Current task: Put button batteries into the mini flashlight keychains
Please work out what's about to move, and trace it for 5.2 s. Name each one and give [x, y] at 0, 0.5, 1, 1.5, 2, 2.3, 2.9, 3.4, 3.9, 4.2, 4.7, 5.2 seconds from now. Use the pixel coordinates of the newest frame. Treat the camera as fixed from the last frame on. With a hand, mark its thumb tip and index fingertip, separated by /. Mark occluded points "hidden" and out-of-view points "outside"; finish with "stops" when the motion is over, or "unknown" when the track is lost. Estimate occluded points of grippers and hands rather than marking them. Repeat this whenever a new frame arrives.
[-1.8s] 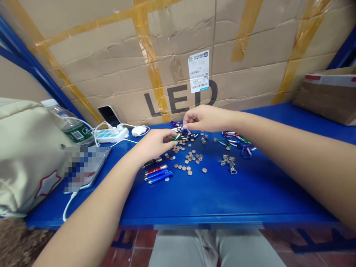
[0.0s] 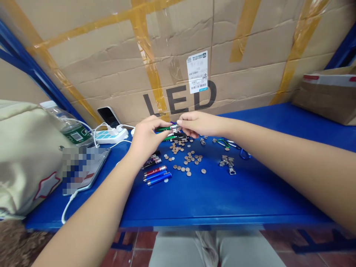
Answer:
green mini flashlight: [164, 129] [165, 128] [173, 128] [166, 130] [165, 129] [167, 131] [166, 128] [174, 125] [167, 130] [165, 129] [168, 125] [169, 129]
right hand: [176, 125]/[185, 130] [177, 123]/[184, 131] [177, 125]/[186, 131] [175, 124]/[184, 134] [174, 120]/[183, 133] [176, 126]/[187, 133] [174, 117]/[184, 135] [176, 119]/[184, 131] [179, 128]/[187, 134] [175, 123]/[187, 131] [174, 117]/[187, 131] [223, 143]/[226, 143]

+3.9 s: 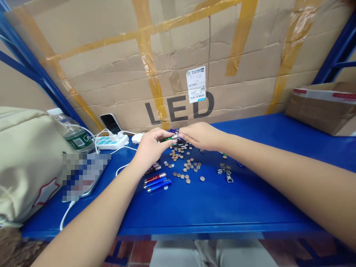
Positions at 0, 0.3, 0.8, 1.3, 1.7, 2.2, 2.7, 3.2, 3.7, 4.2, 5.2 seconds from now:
green mini flashlight: [168, 138] [169, 135] [167, 130] [152, 136] [170, 139] [180, 146] [171, 152] [178, 160] [188, 176] hidden [138, 128]
silver flashlight end cap: [175, 136] [175, 134] [176, 132] [178, 133] [180, 135] [186, 142] [190, 142] [193, 146] hidden hidden [173, 129]
green carabiner clip: hidden hidden hidden hidden [215, 147] [206, 148] [196, 149] [199, 145] [197, 145] [194, 143] [177, 129]
left hand: [176, 141]/[175, 137] [173, 137]/[173, 135] [172, 134]/[173, 132] [175, 137]/[176, 133] [178, 139]/[178, 137] [189, 145]/[183, 154] [192, 147]/[188, 156] [193, 153]/[188, 161] [200, 159]/[193, 166] [190, 146]/[188, 153] [174, 135]/[177, 131]
right hand: [179, 136]/[187, 142] [176, 132]/[187, 139] [175, 127]/[186, 139] [222, 151]/[224, 151] [219, 148]/[223, 149] [196, 151]/[195, 152] [193, 157]/[199, 153] [203, 149]/[206, 152] [200, 150]/[203, 147] [205, 146]/[207, 149] [215, 145]/[215, 150]

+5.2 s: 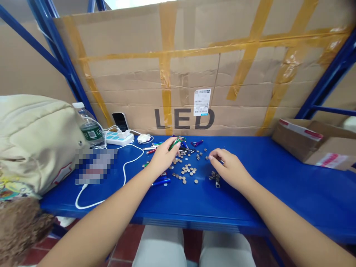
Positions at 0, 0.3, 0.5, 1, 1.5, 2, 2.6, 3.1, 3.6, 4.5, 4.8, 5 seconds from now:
green mini flashlight: [173, 145] [172, 146] [167, 136] [158, 159] [144, 182] [144, 182] hidden hidden hidden hidden hidden hidden
silver flashlight end cap: [179, 139] [176, 150] [170, 129] hidden hidden hidden hidden hidden hidden hidden hidden hidden
green carabiner clip: [181, 139] [178, 151] [174, 129] hidden hidden hidden hidden hidden hidden hidden hidden hidden
black mini flashlight: hidden hidden hidden hidden hidden hidden [168, 153] [188, 163] stops
silver button battery: hidden hidden hidden hidden hidden hidden [196, 172] [193, 165] [194, 163] hidden hidden hidden
silver button battery: hidden hidden hidden hidden hidden hidden hidden hidden hidden [195, 175] [195, 164] [195, 169]
left hand: [179, 144]/[181, 141] [176, 150]/[177, 146] [172, 138]/[174, 132] [165, 148]/[164, 145] [160, 152]/[161, 150] [157, 165]/[157, 164] [170, 158]/[168, 157] [190, 168]/[191, 166] stops
right hand: [211, 157]/[210, 161] [210, 172]/[211, 178] [208, 166]/[209, 170] [210, 162]/[211, 165] [212, 161]/[212, 164] [197, 172]/[194, 171] [197, 173]/[196, 173] [195, 165]/[194, 163] [196, 167]/[194, 161] [198, 175]/[197, 178] [198, 167]/[198, 165] [197, 170]/[199, 170]

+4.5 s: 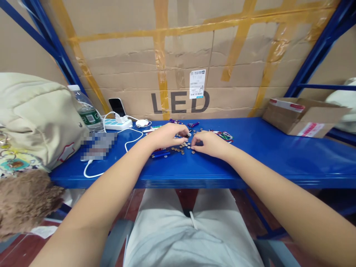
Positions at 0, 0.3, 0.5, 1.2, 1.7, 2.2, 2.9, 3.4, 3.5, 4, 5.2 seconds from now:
black mini flashlight: [182, 136] [183, 134] [184, 137] [177, 127] [174, 124] [172, 124] [178, 126] [178, 127] [178, 126] [178, 126] [175, 128]
silver button battery: [191, 146] [191, 134] [191, 136] hidden hidden hidden hidden hidden hidden hidden hidden
silver button battery: hidden hidden hidden hidden hidden hidden hidden hidden hidden [183, 144] [183, 127]
left hand: [185, 140]/[187, 137] [184, 138]/[186, 136] [185, 140]/[188, 138] [180, 132]/[180, 130] [174, 127]/[176, 125] [174, 126]/[175, 124] [179, 129]/[181, 126] [179, 130]/[181, 127] [179, 130]/[181, 127] [178, 130]/[181, 128] [176, 133]/[178, 130]
right hand: [194, 146]/[193, 148] [194, 136]/[194, 135] [193, 136]/[195, 137] [195, 140]/[192, 141] [174, 144]/[172, 144] [175, 143]/[173, 146] [183, 143]/[178, 144] [183, 143]/[181, 146] [183, 143]/[182, 145] [184, 143]/[183, 146] [183, 129]/[184, 131]

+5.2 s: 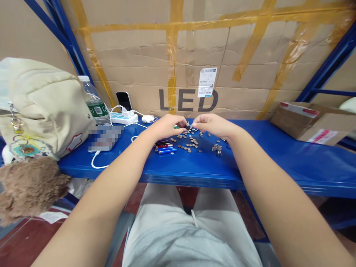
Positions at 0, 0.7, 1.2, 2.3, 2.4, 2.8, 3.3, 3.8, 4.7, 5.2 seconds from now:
black mini flashlight: [184, 125] [184, 128] [182, 125] [181, 125] [180, 126] [181, 127] [182, 128] [187, 127] [191, 127] [187, 123]
silver button battery: hidden hidden [193, 138] [191, 123] hidden hidden hidden hidden hidden hidden
silver flashlight end cap: hidden hidden hidden hidden hidden [214, 145] [210, 132] [195, 125] [195, 127] [195, 122]
right hand: [191, 127]/[192, 129] [189, 126]/[190, 128] [194, 138]/[194, 139] [192, 125]/[192, 124] [201, 132]/[202, 132] [214, 148]/[218, 148] [209, 133]/[210, 134] [195, 125]/[195, 126] [192, 128]/[198, 131] [194, 121]/[198, 127]

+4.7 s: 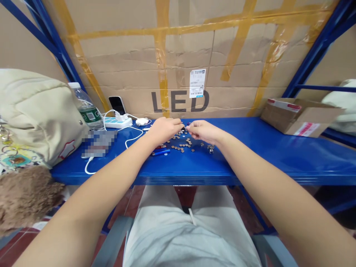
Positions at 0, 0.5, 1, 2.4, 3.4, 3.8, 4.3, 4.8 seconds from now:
black mini flashlight: [183, 128] [179, 124] [180, 125] [182, 126] [177, 127] [177, 126] stops
silver flashlight end cap: [187, 128] [186, 123] [186, 123] [187, 126] [184, 127] [184, 126] [185, 125] [180, 120]
dark carabiner clip: hidden hidden hidden hidden [212, 132] [203, 132] [192, 138] [188, 131]
right hand: [184, 129]/[190, 131] [185, 122]/[190, 127] [187, 122]/[193, 129] [187, 126]/[192, 133] [215, 137]/[217, 137] [206, 133]/[207, 135] [192, 140]/[196, 141] [189, 134]/[192, 136]

